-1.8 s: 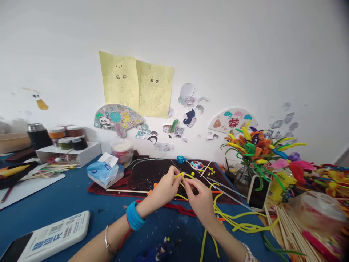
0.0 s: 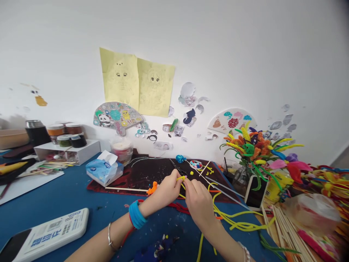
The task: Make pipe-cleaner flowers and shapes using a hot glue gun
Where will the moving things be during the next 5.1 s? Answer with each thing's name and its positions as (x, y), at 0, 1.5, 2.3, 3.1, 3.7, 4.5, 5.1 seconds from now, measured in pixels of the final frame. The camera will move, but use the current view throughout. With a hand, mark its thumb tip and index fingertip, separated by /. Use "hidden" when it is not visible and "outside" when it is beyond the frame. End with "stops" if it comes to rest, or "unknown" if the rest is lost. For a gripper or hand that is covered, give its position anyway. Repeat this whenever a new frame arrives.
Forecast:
yellow and pink pipe-cleaner petal: (182, 178) (181, 186) (177, 179) (181, 173) (186, 177) (189, 178) (189, 179)
left hand: (182, 178)/(181, 182) (185, 187)/(179, 189) (179, 183)/(176, 183) (183, 178)/(183, 185) (190, 184)/(187, 193) (191, 185)/(190, 194) (191, 183)/(188, 196)
right hand: (188, 184)/(184, 183) (189, 191)/(183, 188) (183, 186)/(180, 187) (183, 184)/(179, 190) (188, 180)/(186, 182) (190, 178)/(189, 184) (189, 179)/(187, 177)

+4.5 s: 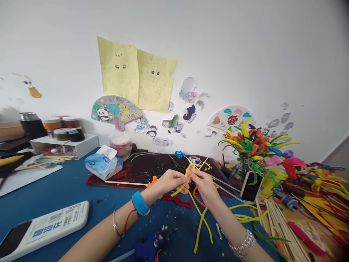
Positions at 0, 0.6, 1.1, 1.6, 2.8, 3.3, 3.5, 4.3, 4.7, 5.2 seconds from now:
yellow and pink pipe-cleaner petal: (189, 172) (189, 173) (191, 180) (192, 178) (180, 172) (181, 173) (182, 174) (184, 178) (181, 176) (179, 186)
left hand: (191, 179)/(189, 187) (191, 177)/(188, 190) (194, 184)/(187, 195) (196, 178)/(190, 192) (185, 171)/(179, 181) (186, 173)/(179, 183) (187, 174)/(180, 184) (188, 180)/(182, 187) (188, 177)/(179, 187) (188, 179)/(184, 189)
right hand: (190, 173)/(189, 178) (189, 174)/(187, 171) (192, 173)/(187, 171) (195, 172)/(188, 172) (189, 175)/(183, 169) (189, 176)/(184, 171) (189, 176)/(185, 174) (190, 178)/(190, 182) (190, 177)/(183, 174) (189, 181)/(182, 176)

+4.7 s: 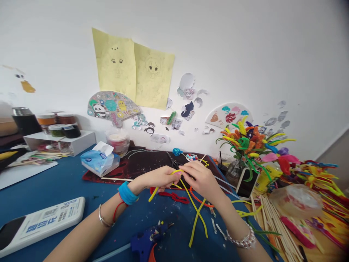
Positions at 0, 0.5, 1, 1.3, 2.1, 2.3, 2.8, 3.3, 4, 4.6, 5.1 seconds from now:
yellow and pink pipe-cleaner petal: (177, 172) (175, 182) (178, 178) (179, 177) (179, 177) (179, 182) (179, 174) (178, 177) (184, 174) (185, 177) (189, 180)
left hand: (184, 173)/(175, 183) (183, 175)/(180, 185) (182, 172)/(174, 181) (183, 173)/(177, 182) (179, 181)/(175, 187) (178, 186)/(172, 193) (181, 175)/(176, 186) (180, 175)/(172, 184) (186, 180)/(176, 186) (191, 180)/(185, 191) (194, 183)/(183, 197)
right hand: (185, 173)/(179, 170) (185, 177)/(178, 172) (186, 176)/(179, 171) (186, 176)/(181, 172) (182, 178)/(179, 181) (182, 182)/(181, 187) (183, 174)/(179, 177) (183, 173)/(180, 174) (190, 167)/(189, 172) (191, 171)/(189, 175) (196, 180)/(190, 182)

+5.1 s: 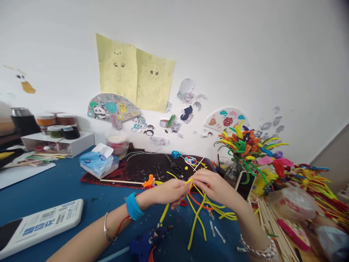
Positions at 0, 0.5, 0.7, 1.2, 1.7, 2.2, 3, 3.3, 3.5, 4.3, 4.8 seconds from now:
yellow and pink pipe-cleaner petal: (189, 182) (185, 176) (178, 170) (176, 172) (182, 168) (181, 167) (192, 165) (196, 168) (200, 178) (195, 170) (184, 180)
multicolored pipe-cleaner flower on a wooden stick: (149, 181) (149, 181) (149, 181) (149, 181) (152, 186) (152, 198) (171, 146) (184, 152) (194, 159) (178, 155) (174, 162)
left hand: (193, 185)/(183, 198) (189, 177)/(184, 189) (184, 170)/(185, 177) (182, 170)/(182, 177) (147, 184)/(150, 169) (148, 201)/(145, 199) (170, 153)/(173, 152) (180, 160)/(180, 156) (186, 169)/(188, 163) (186, 166)/(182, 167) (188, 169)/(183, 175)
right hand: (196, 181)/(190, 184) (190, 173)/(185, 176) (187, 173)/(184, 174) (176, 188)/(172, 198) (180, 176)/(176, 182) (180, 177)/(177, 177) (192, 170)/(187, 168) (191, 174)/(187, 173) (196, 178)/(195, 174) (196, 178)/(199, 184) (183, 185)/(180, 192)

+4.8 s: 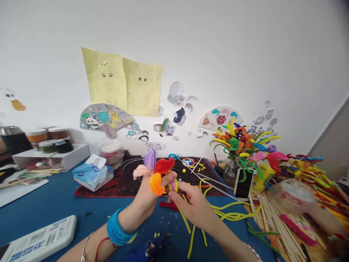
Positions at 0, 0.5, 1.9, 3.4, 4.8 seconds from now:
yellow and pink pipe-cleaner petal: (173, 186) (176, 192) (183, 189) (176, 189) (199, 179)
multicolored pipe-cleaner flower on a wooden stick: (154, 170) hidden (165, 182) hidden (183, 174)
right hand: (172, 192)/(170, 199) (184, 191)/(173, 193) (191, 184)/(181, 181) (182, 197)/(178, 208) (192, 183)/(193, 189)

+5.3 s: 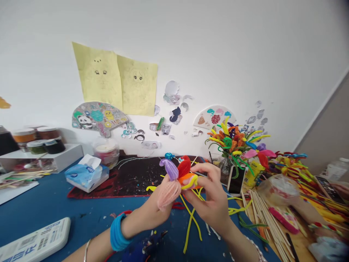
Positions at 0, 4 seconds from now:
yellow and pink pipe-cleaner petal: (189, 182) (176, 200)
multicolored pipe-cleaner flower on a wooden stick: (176, 179) (165, 184)
left hand: (177, 194)/(190, 183) (166, 206)/(170, 190)
right hand: (188, 186)/(186, 186) (188, 211)/(178, 214)

